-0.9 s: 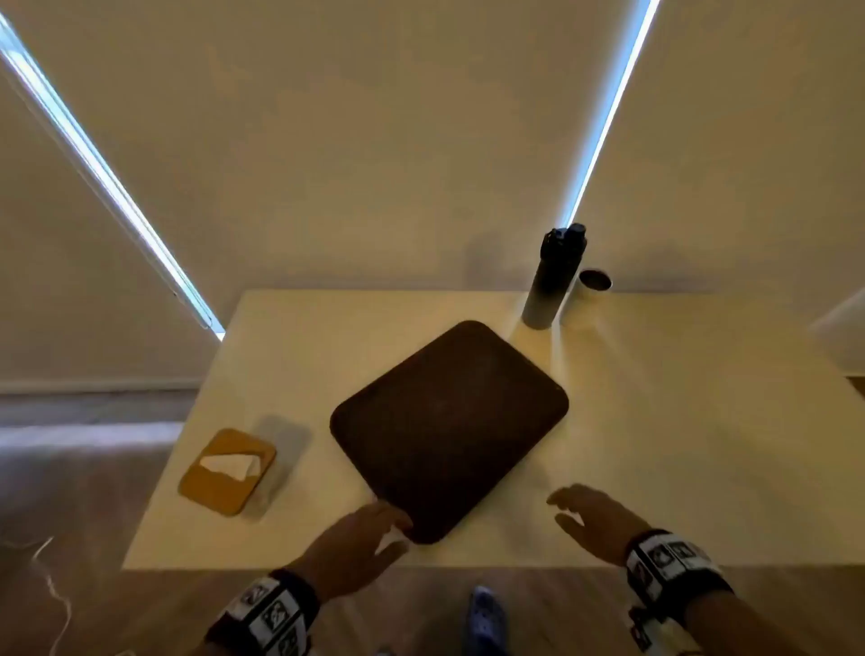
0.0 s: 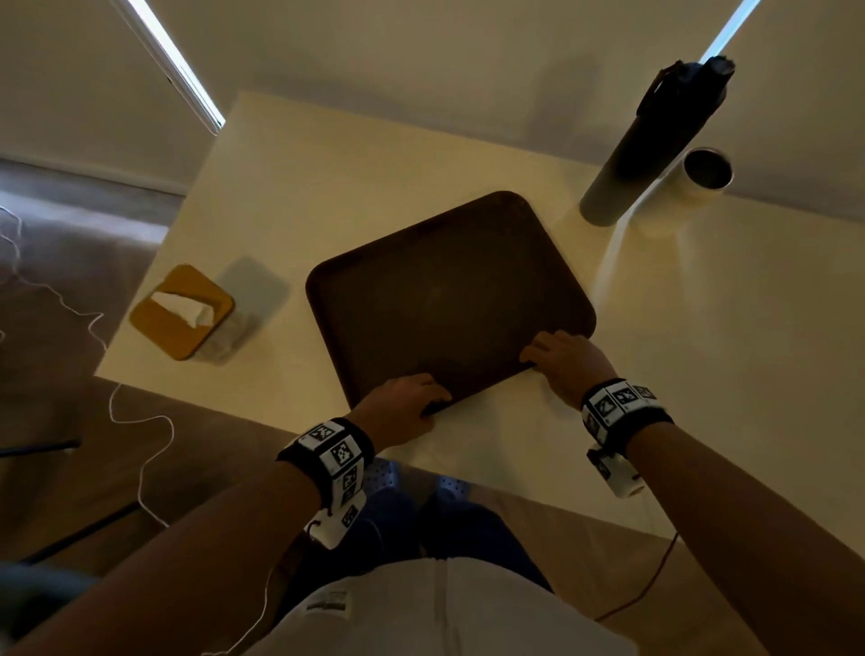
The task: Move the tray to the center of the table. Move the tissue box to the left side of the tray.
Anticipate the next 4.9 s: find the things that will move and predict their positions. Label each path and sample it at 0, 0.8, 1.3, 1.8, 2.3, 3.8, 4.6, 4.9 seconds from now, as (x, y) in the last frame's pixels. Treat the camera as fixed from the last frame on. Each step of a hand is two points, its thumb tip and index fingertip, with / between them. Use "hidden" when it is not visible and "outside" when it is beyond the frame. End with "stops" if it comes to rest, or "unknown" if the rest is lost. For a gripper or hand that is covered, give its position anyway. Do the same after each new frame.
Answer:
dark brown tray: (449, 302) (431, 230) (434, 218) (437, 219) stops
tissue box with wooden lid: (182, 311) (182, 311) (182, 311) (182, 311) (182, 311) (222, 197) (273, 120) (271, 118)
left hand: (429, 415)/(447, 395) (355, 296)/(376, 294) (356, 283)/(376, 280) (358, 283)/(377, 279) (329, 242)/(339, 227) (176, 219)/(190, 164) (231, 136)/(248, 94) (227, 98)/(241, 83)
right hand: (547, 366)/(525, 356) (468, 327)/(461, 314) (463, 309)/(458, 298) (464, 310)/(458, 298) (394, 300)/(396, 270) (222, 225)/(241, 181) (270, 142)/(297, 100) (254, 119)/(321, 110)

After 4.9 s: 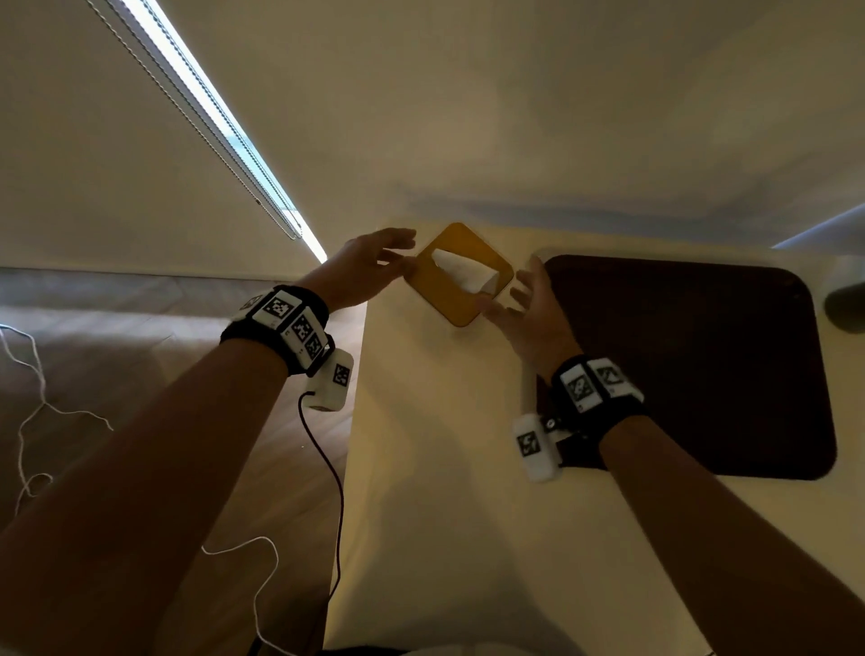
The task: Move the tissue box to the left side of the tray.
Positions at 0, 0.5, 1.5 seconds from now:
left hand: (411, 264)/(413, 234) (416, 271)/(419, 254) (422, 286)/(421, 267)
right hand: (474, 301)/(530, 259) (480, 302)/(482, 263) (491, 276)/(492, 248)

